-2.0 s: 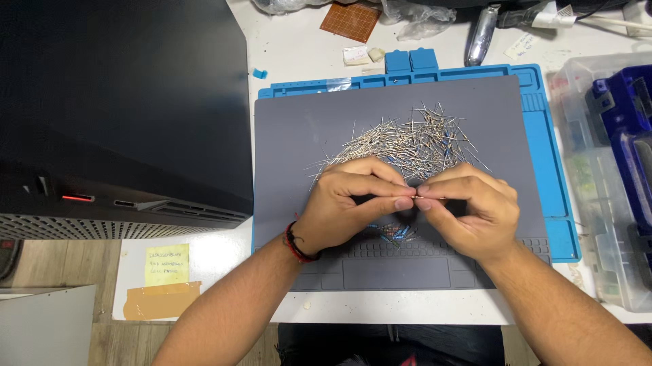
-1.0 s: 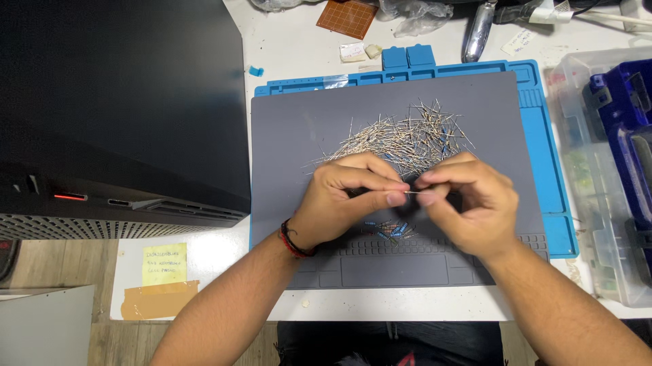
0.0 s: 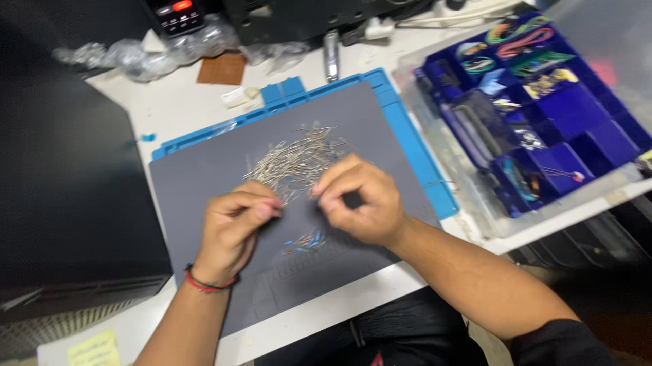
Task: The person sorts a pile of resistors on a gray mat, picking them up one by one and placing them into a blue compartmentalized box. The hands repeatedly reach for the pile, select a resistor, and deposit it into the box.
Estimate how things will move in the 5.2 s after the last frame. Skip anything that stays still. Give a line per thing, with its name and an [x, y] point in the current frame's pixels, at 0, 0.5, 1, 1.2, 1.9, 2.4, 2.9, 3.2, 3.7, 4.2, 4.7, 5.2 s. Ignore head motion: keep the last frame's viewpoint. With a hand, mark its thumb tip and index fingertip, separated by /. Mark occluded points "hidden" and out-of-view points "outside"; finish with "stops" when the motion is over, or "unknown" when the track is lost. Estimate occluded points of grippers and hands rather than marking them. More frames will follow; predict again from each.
small resistor with wire leads: [314, 197] [560, 72] hidden hidden hidden hidden hidden hidden hidden hidden hidden hidden
left hand: [270, 207]/[276, 202] [279, 190]/[279, 190] [270, 191]/[256, 208] [237, 178]/[220, 209] [257, 206]/[241, 220] [257, 214]/[247, 218] [253, 208]/[249, 214] [250, 208]/[253, 209] [277, 195]/[272, 183] [269, 193]/[265, 195] [273, 197]/[266, 200] [274, 200]/[269, 198]
right hand: [319, 199]/[327, 204] [563, 66]/[565, 71] [477, 131]/[462, 113] [334, 180]/[327, 175] [283, 210]/[276, 198] [298, 195]/[281, 184] [283, 204]/[283, 196] [279, 201]/[286, 198] [284, 182]/[288, 183] [287, 185]/[289, 184] [285, 192]/[290, 192] [288, 191]/[290, 190]

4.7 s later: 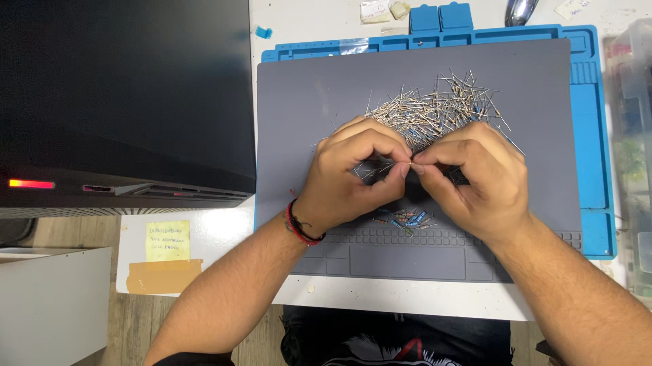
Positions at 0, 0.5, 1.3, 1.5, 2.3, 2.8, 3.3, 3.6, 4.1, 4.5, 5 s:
small resistor with wire leads: [411, 163] [418, 165] [408, 168] [413, 175] [420, 168] [425, 157] [421, 159] [427, 166] [429, 169] [426, 167] [430, 172]
left hand: [410, 162]/[403, 165] [415, 169]/[412, 165] [408, 170]/[402, 169] [412, 173]/[407, 173] [409, 167]/[408, 163] [417, 164]/[420, 157] [422, 167]/[421, 160] [424, 173]/[424, 172] [424, 178]/[424, 177] stops
right hand: [419, 159]/[425, 161] [424, 160]/[427, 160] [432, 169]/[446, 149] [418, 177]/[428, 169] [423, 172]/[438, 173] [435, 157]/[440, 146] [432, 157]/[434, 157] [436, 161]/[436, 160] [438, 163]/[435, 160] [434, 161]/[432, 162] [445, 163]/[434, 167]

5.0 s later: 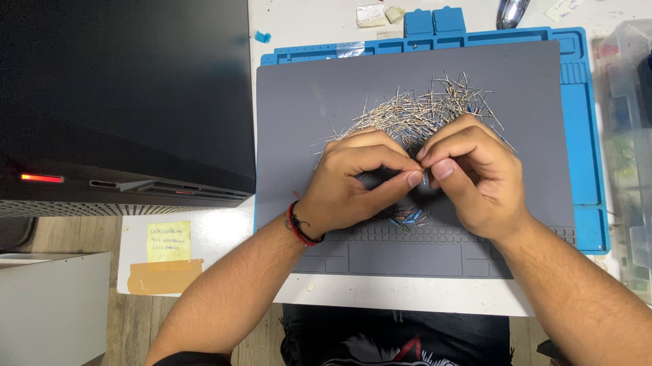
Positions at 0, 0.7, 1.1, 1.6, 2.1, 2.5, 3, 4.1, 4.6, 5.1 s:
small resistor with wire leads: [424, 170] [420, 167] [421, 162] [417, 158] [601, 122] outside hidden hidden hidden hidden
left hand: [420, 174]/[417, 176] [418, 173]/[415, 174] [419, 170]/[419, 168] [414, 166]/[415, 163] [411, 161]/[416, 158] [407, 157]/[411, 156] [388, 134]/[388, 143] [368, 164]/[370, 161] [365, 163]/[355, 172] [366, 161]/[359, 166]
right hand: [438, 161]/[428, 165] [428, 164]/[420, 161] [431, 158]/[427, 159] [424, 157]/[420, 152] [632, 131]/outside outside outside [393, 162]/[398, 162] [407, 148]/[415, 148] [390, 192]/[394, 172]

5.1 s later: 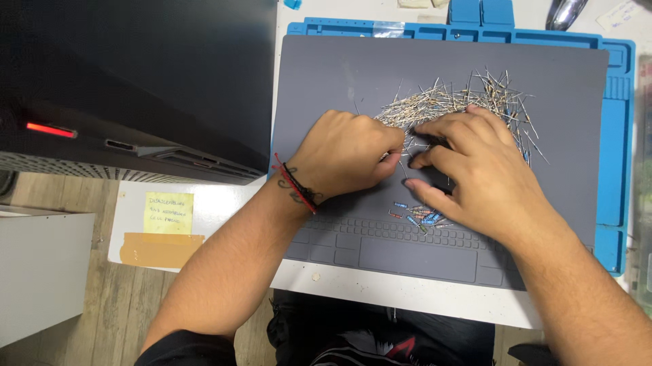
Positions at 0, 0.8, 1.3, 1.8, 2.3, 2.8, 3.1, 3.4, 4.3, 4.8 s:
small resistor with wire leads: hidden [447, 140] [462, 153] [456, 162] [453, 158] [454, 161] [458, 168] [461, 172] [459, 173] [464, 171]
left hand: [389, 149]/[380, 154] [444, 143]/[436, 132] [449, 153]/[452, 150] [447, 158]/[453, 160] [450, 155]/[448, 157] [448, 156]/[446, 161] [451, 168]/[451, 169] [454, 171]/[453, 172] [453, 170]/[454, 169] [456, 173]/[456, 162]
right hand: [411, 185]/[419, 165] [456, 135]/[468, 142] [459, 155]/[476, 144] [462, 156]/[462, 157] [469, 157]/[476, 161] [478, 161]/[487, 148] [467, 162]/[472, 164] [469, 169]/[478, 167] [465, 174]/[473, 170] [470, 169]/[477, 169]

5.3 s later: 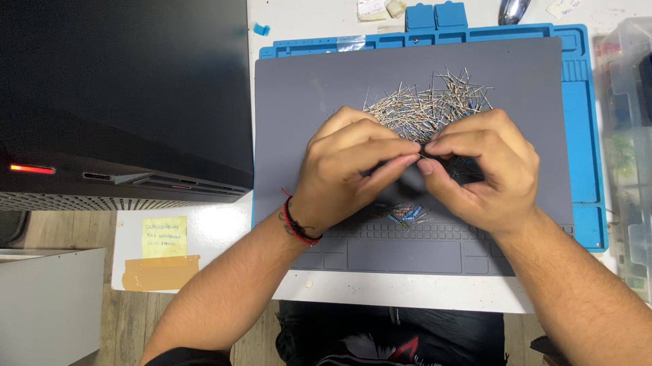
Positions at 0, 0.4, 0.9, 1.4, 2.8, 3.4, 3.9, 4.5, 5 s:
small resistor with wire leads: [422, 155] [422, 158] [423, 163] [421, 164] [426, 155] outside hidden hidden hidden
left hand: [415, 155]/[416, 150] [414, 159]/[413, 157] [411, 159]/[418, 158] [413, 158]/[409, 164] [422, 161]/[427, 159] [401, 141]/[403, 145] [384, 127]/[386, 125] [314, 106]/[322, 79] [324, 119]/[336, 107]
right hand: [419, 156]/[432, 149] [424, 159]/[432, 157] [425, 161]/[428, 163] [423, 157]/[433, 162] [427, 157]/[433, 155] outside outside [382, 163]/[371, 138] [380, 164]/[372, 147]

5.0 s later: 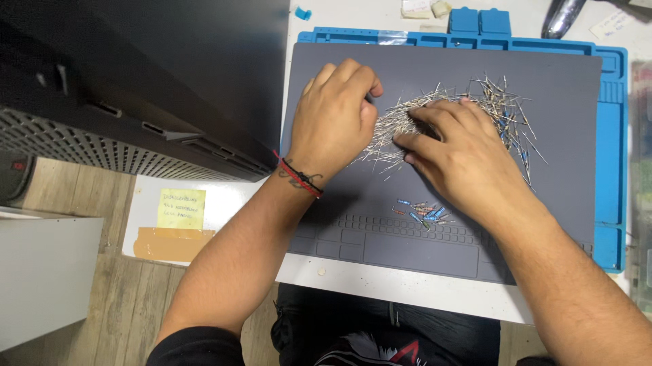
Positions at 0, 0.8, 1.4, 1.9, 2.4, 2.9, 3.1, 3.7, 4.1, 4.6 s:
small resistor with wire leads: hidden [428, 128] [440, 132] [456, 149] [454, 156] [452, 159] [453, 156] [457, 153] stops
left hand: [358, 106]/[372, 96] [431, 146]/[426, 124] [436, 135]/[438, 131] [449, 152]/[453, 149] [450, 159]/[451, 152] [451, 161]/[454, 154] [450, 157]/[453, 150] [448, 148]/[451, 146] stops
right hand: [407, 158]/[401, 140] [437, 128]/[440, 127] [444, 132]/[449, 131] [455, 146]/[462, 147] [451, 152]/[457, 155] [447, 156]/[454, 162] [446, 153]/[455, 158] [454, 148]/[461, 155] [453, 146]/[463, 145] [455, 149]/[470, 152]

